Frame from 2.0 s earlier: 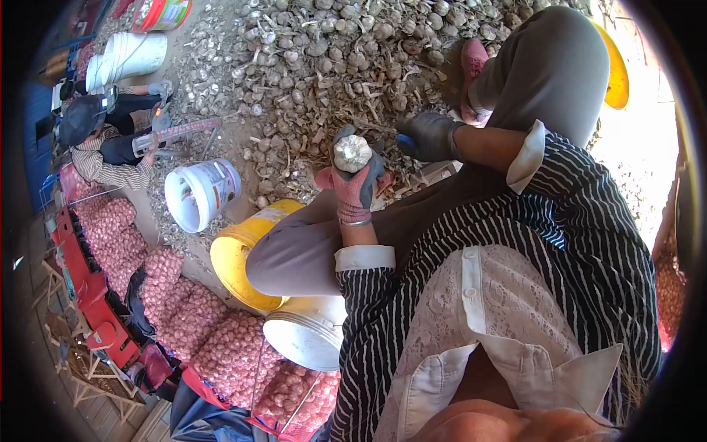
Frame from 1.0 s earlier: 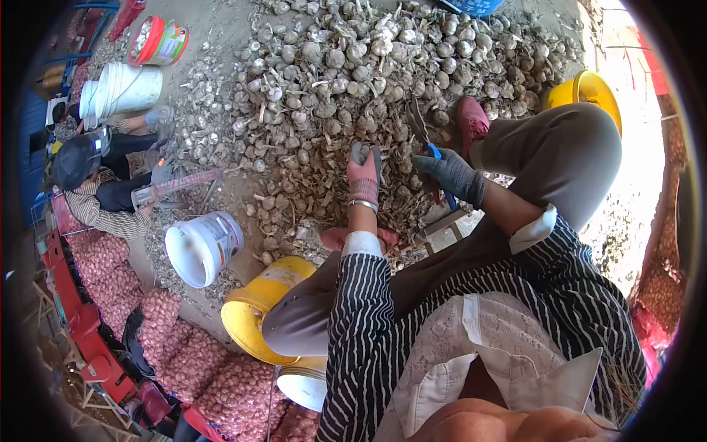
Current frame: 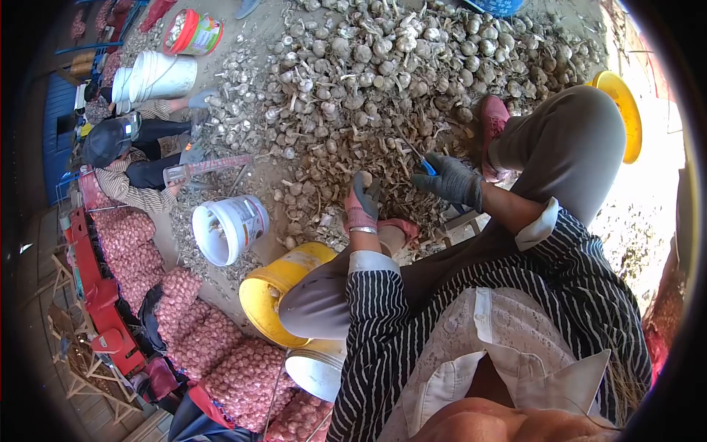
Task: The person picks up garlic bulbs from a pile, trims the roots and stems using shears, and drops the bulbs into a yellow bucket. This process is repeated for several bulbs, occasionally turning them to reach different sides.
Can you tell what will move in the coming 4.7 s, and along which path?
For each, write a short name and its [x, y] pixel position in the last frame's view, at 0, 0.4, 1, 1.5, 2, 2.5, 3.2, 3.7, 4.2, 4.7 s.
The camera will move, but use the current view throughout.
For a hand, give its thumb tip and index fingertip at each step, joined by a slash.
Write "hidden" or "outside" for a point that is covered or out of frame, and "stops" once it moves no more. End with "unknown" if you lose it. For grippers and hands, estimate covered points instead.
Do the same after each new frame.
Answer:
blue and red handled shears: [422, 160] [427, 152] [448, 241] [451, 249] [388, 222] [373, 206] [360, 189] [382, 180] [380, 190] [358, 205]
garlic bulb: [363, 179] [342, 166] hidden hidden hidden hidden hidden hidden hidden hidden
garlic bulb: hidden hidden [326, 146] [320, 169] [306, 272] [336, 259] [276, 314] hidden hidden hidden
garlic bulb: hidden hidden hidden hidden hidden hidden hidden hidden [301, 195] [324, 220]
left hand: [355, 172]/[360, 171] [349, 158]/[344, 155] [336, 151]/[320, 145] [326, 179]/[320, 173] [316, 283]/[297, 265] [342, 263]/[336, 248] [281, 312]/[275, 303] [292, 192]/[280, 192] [302, 197]/[291, 195] [330, 223]/[321, 215]
right hand: [415, 181]/[424, 171] [417, 169]/[426, 166] [460, 248]/[465, 245] [464, 259]/[470, 251] [391, 242]/[386, 222] [377, 235]/[387, 230] [361, 202]/[366, 207] [375, 193]/[381, 201] [377, 210]/[385, 198] [384, 210]/[368, 181]

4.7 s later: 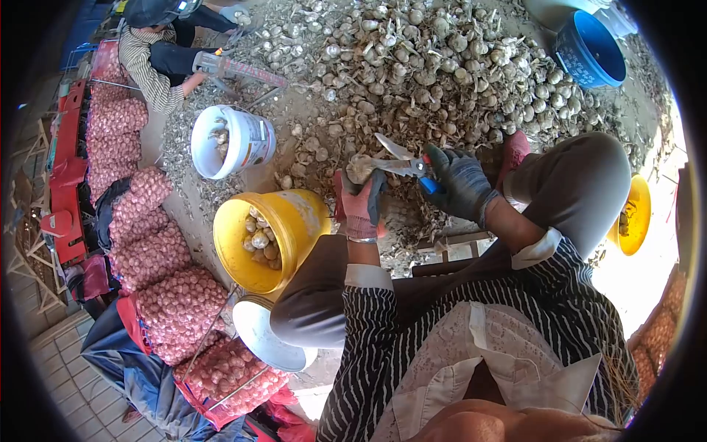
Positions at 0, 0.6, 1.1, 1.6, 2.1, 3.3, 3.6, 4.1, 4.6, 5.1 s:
blue and red handled shears: [411, 167] [433, 216] [454, 203] [427, 213] [441, 179] [415, 163] [424, 193] [443, 196] [440, 197] [427, 206]
garlic bulb: [359, 168] [406, 213] [449, 235] [387, 205] [263, 263] hidden hidden hidden hidden hidden
garlic bulb: hidden hidden hidden hidden hidden [378, 156] [387, 189] [411, 215] [373, 195] [391, 201]
left hand: [366, 173]/[358, 162] [424, 223]/[407, 206] [448, 247]/[448, 219] [386, 211]/[387, 196] [286, 238]/[288, 216] [381, 162]/[373, 147] [400, 196]/[379, 175] [427, 223]/[409, 204] [369, 197]/[371, 183] [381, 200]/[394, 192]
right hand: [433, 184]/[432, 149] [453, 223]/[454, 208] [465, 208]/[466, 204] [426, 231]/[427, 226] [425, 198]/[429, 206] [433, 179]/[435, 150] [441, 200]/[442, 172] [456, 213]/[458, 206] [438, 212]/[445, 209] [428, 221]/[437, 221]

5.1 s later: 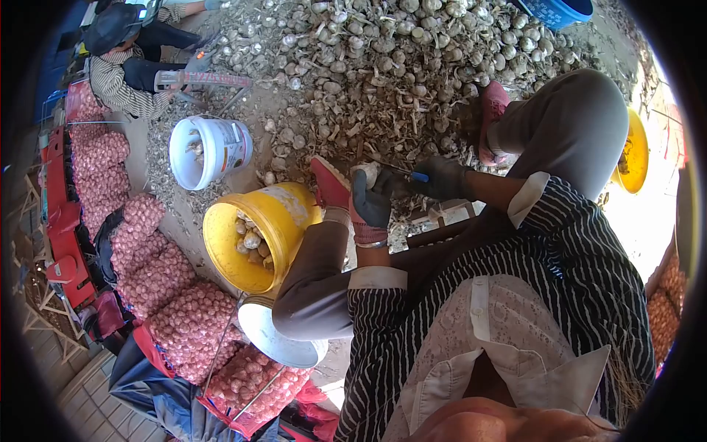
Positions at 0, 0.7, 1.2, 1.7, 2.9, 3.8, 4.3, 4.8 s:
blue and red handled shears: [407, 172] [396, 153] [393, 140] [395, 133] [405, 179] [402, 162] [409, 172] [415, 181]
garlic bulb: [366, 173] [304, 190] hidden hidden hidden hidden hidden hidden
garlic bulb: hidden hidden hidden hidden [375, 177] [362, 168] [376, 170] [386, 179]
left hand: [355, 173]/[367, 163] [288, 203]/[303, 184] [289, 143]/[295, 144] [299, 121]/[303, 123] [392, 178]/[369, 169] [372, 169]/[363, 162] [392, 171]/[370, 158] [407, 180]/[381, 170]
right hand: [410, 188]/[420, 187] [391, 173]/[397, 180] [389, 140]/[388, 161] [388, 148]/[393, 150] [424, 187]/[430, 177] [416, 176]/[419, 151] [428, 182]/[422, 152] [437, 191]/[435, 176]

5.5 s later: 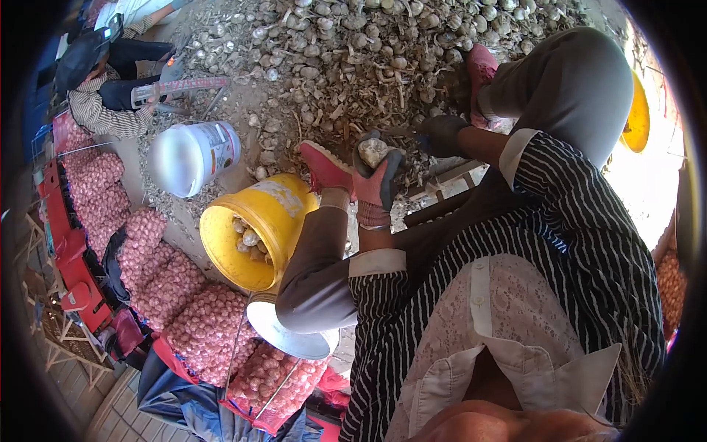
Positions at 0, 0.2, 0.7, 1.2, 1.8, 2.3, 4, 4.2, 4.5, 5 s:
blue and red handled shears: [411, 134] [411, 149] [405, 113] [396, 107] [390, 120] [361, 117] [409, 124] [398, 139] [391, 153] [396, 130]
garlic bulb: [372, 151] [334, 156] [274, 204] hidden hidden hidden hidden hidden hidden hidden
garlic bulb: hidden hidden hidden hidden [280, 118] [320, 132] [346, 154] [320, 161] [332, 160] [303, 181]
left hand: [388, 155]/[375, 138] [334, 158]/[333, 144] [267, 214]/[270, 203] [269, 138]/[278, 137] [290, 115]/[283, 118] [329, 138]/[314, 124] [369, 166]/[359, 149] [329, 159]/[323, 149] [331, 163]/[333, 156] [296, 189]/[305, 169]
right hand: [423, 144]/[428, 138] [411, 166]/[423, 155] [397, 132]/[407, 142] [382, 118]/[387, 127] [381, 135]/[391, 139] [381, 128]/[381, 97] [421, 130]/[426, 122] [409, 157]/[416, 143] [402, 172]/[405, 148] [391, 149]/[396, 154]

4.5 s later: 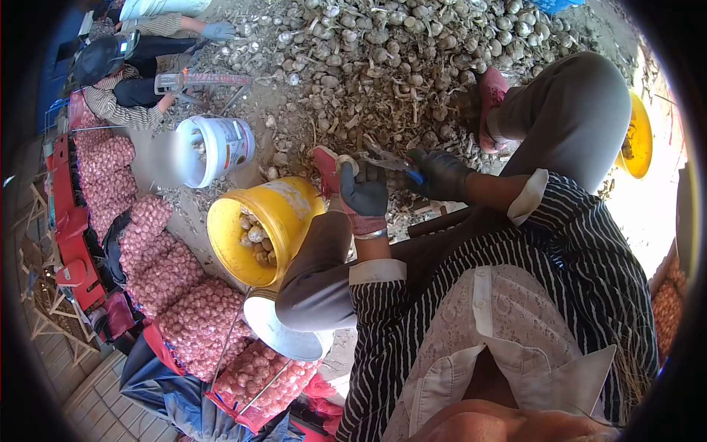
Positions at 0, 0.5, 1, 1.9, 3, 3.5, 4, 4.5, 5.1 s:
blue and red handled shears: [401, 165] [408, 144] [401, 121] [406, 127] [401, 142] [396, 146] [407, 147] [409, 157] [416, 147]
garlic bulb: [346, 166] [316, 182] hidden hidden hidden hidden hidden hidden hidden
garlic bulb: hidden hidden hidden [306, 137] [362, 141] [363, 153] [373, 145] [377, 157] [357, 158]
left hand: [344, 169]/[347, 162] [309, 189]/[320, 171] [297, 149]/[299, 153] [310, 135]/[294, 139] [380, 149]/[338, 131] [371, 162]/[351, 143] [393, 152]/[365, 132] [397, 158]/[372, 146] [381, 168]/[377, 152]
right hand: [410, 184]/[415, 161] [401, 161]/[406, 166] [388, 130]/[391, 140] [396, 136]/[401, 144] [421, 149]/[420, 123] [413, 150]/[411, 126] [424, 156]/[426, 136] [429, 161]/[425, 146] [424, 159]/[430, 150]

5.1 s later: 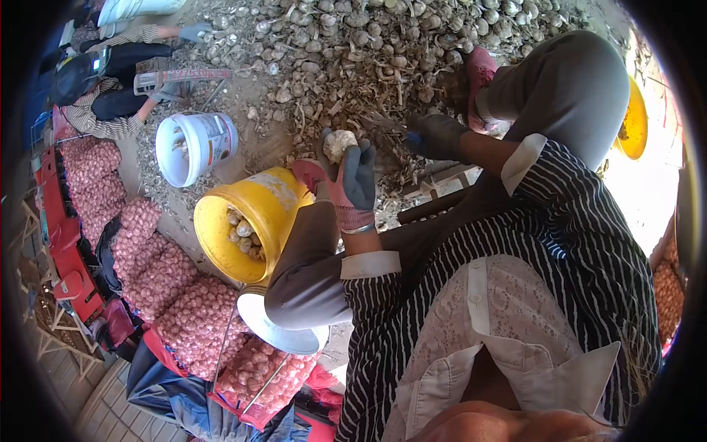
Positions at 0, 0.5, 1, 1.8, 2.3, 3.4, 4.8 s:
blue and red handled shears: [402, 130] [389, 142] [379, 147] [386, 101] [375, 107] [378, 135] [381, 156]
garlic bulb: hidden hidden hidden hidden [292, 103] [326, 134] [343, 157]
left hand: [366, 154]/[360, 137] [349, 150]/[340, 134] [354, 153]/[341, 140] [287, 116]/[286, 120] [295, 98]/[295, 105] [309, 139]/[324, 123] [363, 157]/[331, 149]
right hand: [411, 143]/[417, 133] [397, 164]/[404, 147] [385, 167]/[392, 155] [374, 110]/[379, 120] [370, 123]/[380, 111] [389, 155]/[393, 145] [402, 171]/[399, 140]

